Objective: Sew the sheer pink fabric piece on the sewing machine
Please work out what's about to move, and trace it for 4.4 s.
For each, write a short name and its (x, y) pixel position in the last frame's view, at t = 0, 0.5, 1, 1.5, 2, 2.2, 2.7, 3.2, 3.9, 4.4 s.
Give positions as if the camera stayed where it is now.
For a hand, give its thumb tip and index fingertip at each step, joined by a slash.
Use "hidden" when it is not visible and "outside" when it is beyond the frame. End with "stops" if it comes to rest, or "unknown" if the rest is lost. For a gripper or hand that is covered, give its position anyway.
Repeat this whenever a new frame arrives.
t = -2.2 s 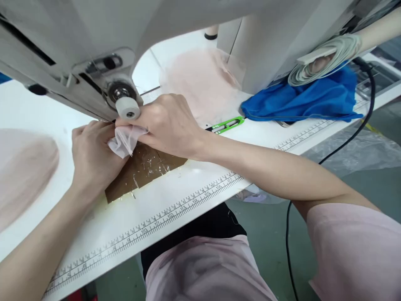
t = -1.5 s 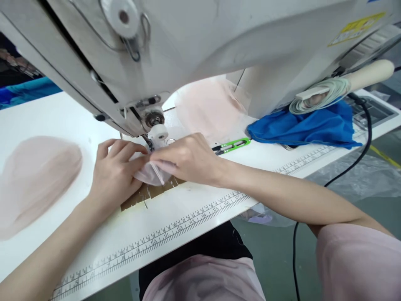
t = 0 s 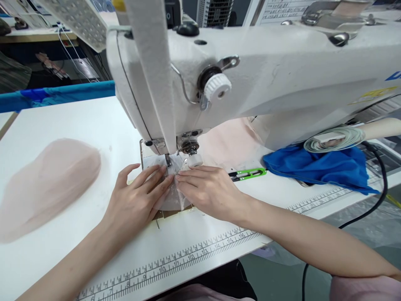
sheer pink fabric piece: (172, 181) (171, 178) (171, 173) (172, 171) (171, 169) (174, 169) (175, 164) (175, 168) (170, 173) (172, 170)
left hand: (163, 187)/(175, 176) (162, 190)/(175, 179) (159, 186)/(171, 175) (159, 187)/(172, 179) (164, 185)/(173, 172) (167, 181)/(174, 174) (171, 173)/(172, 172) (170, 180)/(173, 184) (167, 197)/(175, 184) (166, 193)/(172, 180)
right hand: (185, 182)/(181, 187) (184, 180)/(179, 184) (184, 178)/(178, 182) (181, 182)/(179, 187) (182, 179)/(175, 184) (178, 178)/(176, 180) (178, 168)/(179, 167) (179, 176)/(174, 178) (184, 183)/(182, 191) (183, 179)/(180, 187)

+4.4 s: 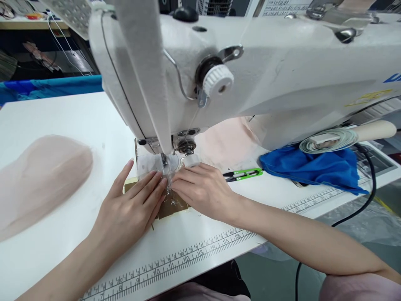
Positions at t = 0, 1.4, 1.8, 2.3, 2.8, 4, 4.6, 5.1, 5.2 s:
sheer pink fabric piece: (168, 170) (161, 163) (161, 163) (160, 165) (159, 224) (159, 211) stops
left hand: (161, 194)/(168, 181) (158, 183)/(165, 167) (155, 176)/(161, 162) (157, 184)/(155, 169) (160, 198)/(155, 187) (165, 202)/(159, 194) (150, 194)/(163, 189) (154, 194)/(157, 196) (155, 195)/(158, 197)
right hand: (178, 180)/(175, 188) (175, 173)/(170, 169) (175, 173)/(170, 169) (178, 167)/(175, 167) (178, 172)/(173, 173) (170, 196)/(170, 190) (170, 192)/(164, 194) (168, 194)/(163, 190) (169, 195)/(165, 195)

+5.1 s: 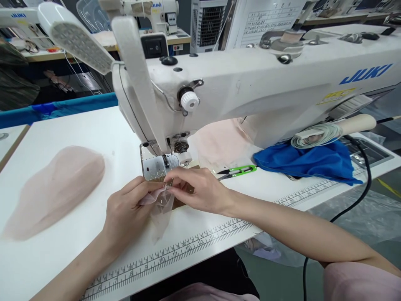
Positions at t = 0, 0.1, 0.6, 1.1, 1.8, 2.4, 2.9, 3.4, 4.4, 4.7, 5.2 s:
sheer pink fabric piece: (162, 203) (161, 203) (163, 209) (165, 199) (173, 189) (173, 187) (174, 187) (173, 187) (164, 181) (169, 184) (170, 180)
left hand: (158, 188)/(160, 190) (159, 188)/(161, 190) (168, 199)/(167, 206) (165, 190)/(159, 171) (165, 188)/(175, 177) (166, 185)/(174, 172) (166, 185)/(171, 171) (168, 186)/(169, 168) (168, 182)/(170, 182) (167, 193)/(170, 188) (164, 196)/(176, 184)
right hand: (169, 188)/(165, 185) (170, 189)/(167, 189) (171, 195)/(172, 200) (173, 181)/(173, 187) (181, 173)/(172, 172) (181, 172)/(173, 168) (181, 172)/(174, 169) (182, 172)/(174, 168) (175, 171)/(173, 172) (179, 180)/(180, 186) (181, 181)/(181, 188)

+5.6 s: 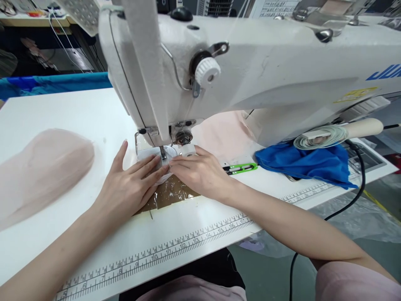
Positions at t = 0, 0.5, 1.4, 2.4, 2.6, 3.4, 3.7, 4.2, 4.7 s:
sheer pink fabric piece: (163, 166) (165, 168) (163, 161) (161, 158) (160, 176) (161, 177) (169, 173) (169, 171) (171, 171)
left hand: (157, 178)/(171, 166) (158, 185)/(169, 173) (155, 177)/(165, 166) (159, 178)/(159, 159) (151, 175)/(153, 169) (138, 169)/(161, 163) (146, 174)/(169, 166) (154, 180)/(171, 167) (158, 183)/(170, 168)
right hand: (178, 165)/(174, 172) (172, 173)/(169, 170) (173, 170)/(168, 166) (173, 167)/(170, 162) (181, 165)/(168, 166) (165, 185)/(169, 179) (170, 168)/(172, 154) (175, 163)/(167, 155) (175, 162)/(165, 150)

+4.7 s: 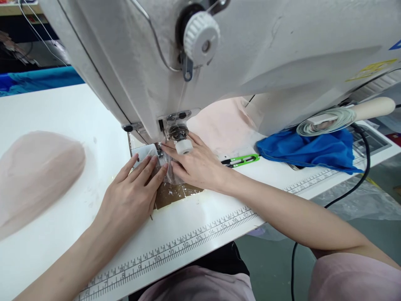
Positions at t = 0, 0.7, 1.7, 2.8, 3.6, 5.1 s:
sheer pink fabric piece: (168, 169) (167, 166) (162, 165) (161, 161) (160, 161) (157, 154)
left hand: (155, 183)/(166, 166) (155, 181)/(166, 163) (153, 181)/(162, 163) (154, 181)/(162, 164) (153, 183)/(161, 167) (155, 174)/(156, 156)
right hand: (172, 159)/(160, 147) (170, 165)/(164, 154) (171, 166)/(167, 171) (172, 167)/(166, 169) (174, 168)/(167, 175) (165, 168)/(161, 162)

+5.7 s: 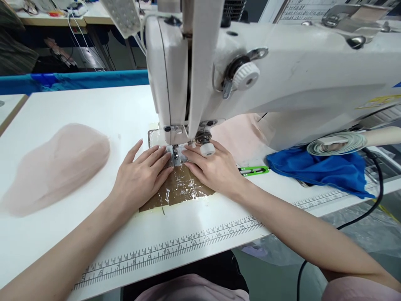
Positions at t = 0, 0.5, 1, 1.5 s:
sheer pink fabric piece: (175, 154) (185, 159) (146, 212) (126, 239)
left hand: (171, 167)/(172, 154) (173, 175)/(179, 160) (138, 172)/(133, 184) unknown
right hand: (189, 160)/(185, 157) (190, 167)/(185, 174) (180, 211)/(177, 202) (113, 193)/(112, 215)

